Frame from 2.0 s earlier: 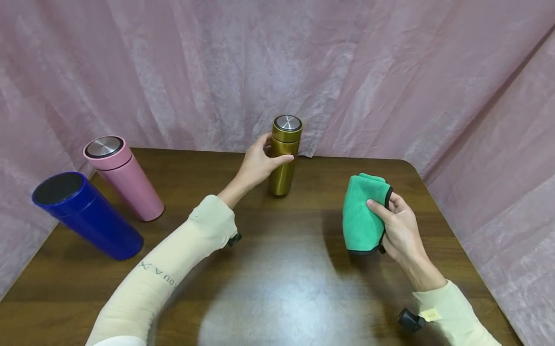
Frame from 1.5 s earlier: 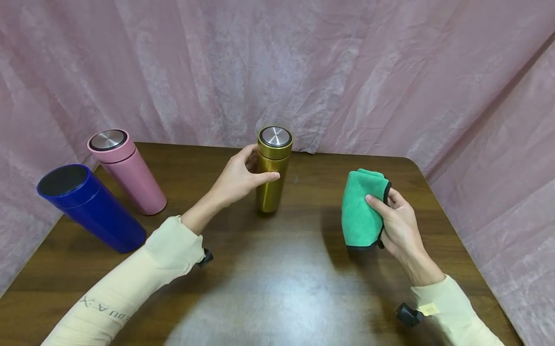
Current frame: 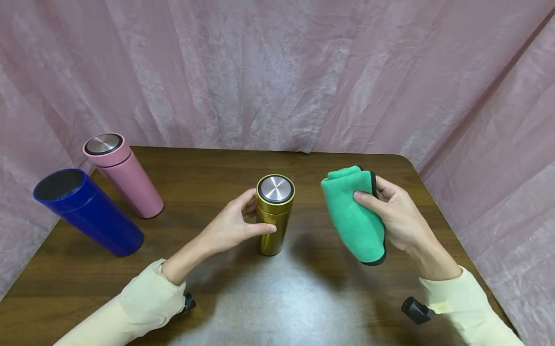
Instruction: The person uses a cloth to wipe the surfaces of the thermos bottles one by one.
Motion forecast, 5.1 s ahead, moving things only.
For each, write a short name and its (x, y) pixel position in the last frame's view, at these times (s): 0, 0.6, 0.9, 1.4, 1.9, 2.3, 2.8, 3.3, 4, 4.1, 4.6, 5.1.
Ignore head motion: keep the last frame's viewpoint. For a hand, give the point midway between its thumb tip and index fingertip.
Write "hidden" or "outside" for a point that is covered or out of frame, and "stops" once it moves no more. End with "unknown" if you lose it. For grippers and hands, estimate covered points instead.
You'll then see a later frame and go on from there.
green cloth with black trim: (356, 213) (335, 199) (324, 202) (323, 210) (310, 201) (299, 194) (303, 185) (316, 184) (334, 212) (332, 210) (316, 203) (321, 198)
right hand: (347, 189) (326, 173) (313, 177) (308, 186) (292, 179) (276, 171) (277, 162) (295, 158) (307, 190) (304, 190) (288, 182) (292, 179)

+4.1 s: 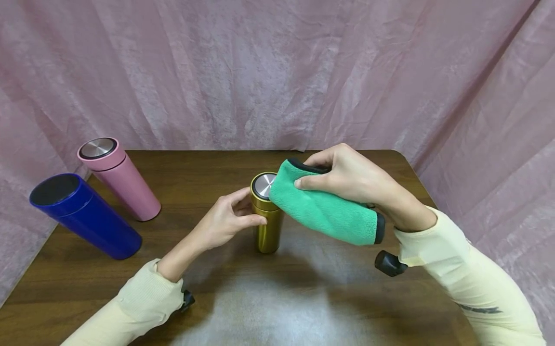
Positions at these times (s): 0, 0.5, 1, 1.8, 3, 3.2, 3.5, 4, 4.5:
green cloth with black trim: (323, 206) (308, 199) (313, 194) (293, 182) (314, 196) (317, 202) (326, 205) (306, 197) (304, 204)
right hand: (296, 186) (279, 179) (284, 176) (272, 160) (295, 174) (300, 179) (312, 176) (300, 170) (293, 180)

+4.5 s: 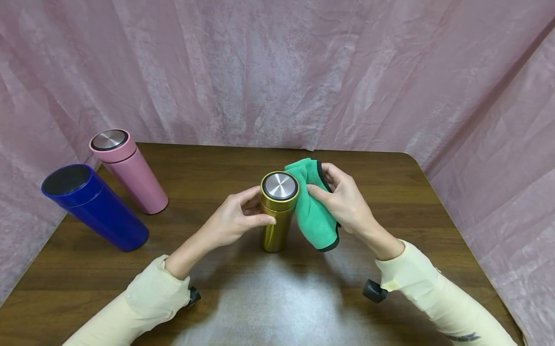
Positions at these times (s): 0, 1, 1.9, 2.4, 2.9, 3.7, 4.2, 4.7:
gold thermos bottle: (277, 214) (278, 214) (277, 215) (277, 214) (277, 214) (278, 210) (276, 202) (274, 199)
green cloth with black trim: (314, 205) (307, 231) (314, 230) (317, 211) (307, 232) (307, 248) (327, 217) (312, 180)
left hand: (274, 204) (274, 205) (274, 204) (274, 204) (274, 205) (274, 198) (273, 183) (270, 178)
right hand: (304, 180) (294, 206) (301, 199) (310, 183) (297, 204) (295, 219) (318, 192) (316, 167)

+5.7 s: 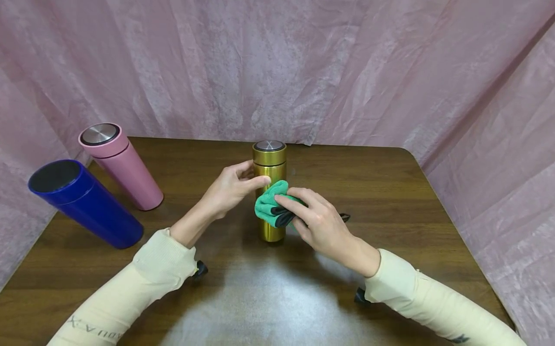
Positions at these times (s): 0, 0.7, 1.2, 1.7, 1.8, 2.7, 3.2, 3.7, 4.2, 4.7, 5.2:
gold thermos bottle: (271, 191) (272, 189) (274, 189) (274, 189) (274, 189) (272, 187) (268, 187) (256, 181) (249, 173) stops
green cloth with black trim: (277, 205) (274, 249) (279, 217) (282, 192) (280, 194) (276, 234) (281, 250) (304, 252) (327, 226) (306, 233) (304, 221)
left hand: (266, 169) (266, 164) (267, 164) (269, 164) (269, 164) (268, 164) (260, 159) (245, 158) (229, 153) (225, 155) (224, 157)
right hand: (283, 204) (274, 245) (281, 214) (286, 189) (285, 191) (277, 233) (281, 248) (297, 239) (332, 205) (319, 218) (313, 207)

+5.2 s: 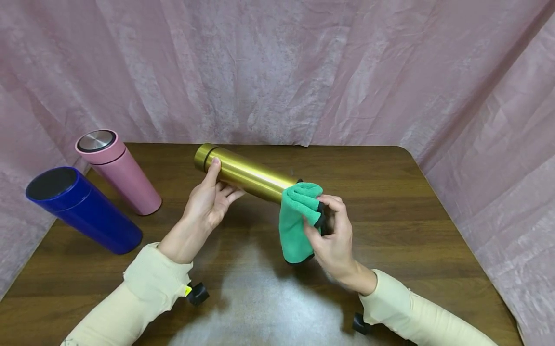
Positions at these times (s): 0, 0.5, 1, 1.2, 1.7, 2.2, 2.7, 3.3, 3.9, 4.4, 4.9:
gold thermos bottle: (249, 177) (246, 175) (244, 175) (243, 173) (242, 171) (243, 172) (244, 172) (243, 174) (240, 174) (233, 174) (203, 172)
green cloth with black trim: (299, 221) (307, 204) (305, 207) (299, 218) (292, 235) (291, 230) (297, 216) (308, 200) (297, 221) (291, 249) (312, 247)
left hand: (220, 160) (218, 159) (215, 159) (214, 159) (212, 158) (213, 159) (214, 159) (216, 159) (213, 159) (207, 159) (192, 155)
right hand: (308, 207) (316, 184) (312, 187) (306, 199) (298, 214) (298, 212) (304, 194) (313, 180) (300, 203) (288, 225) (308, 221)

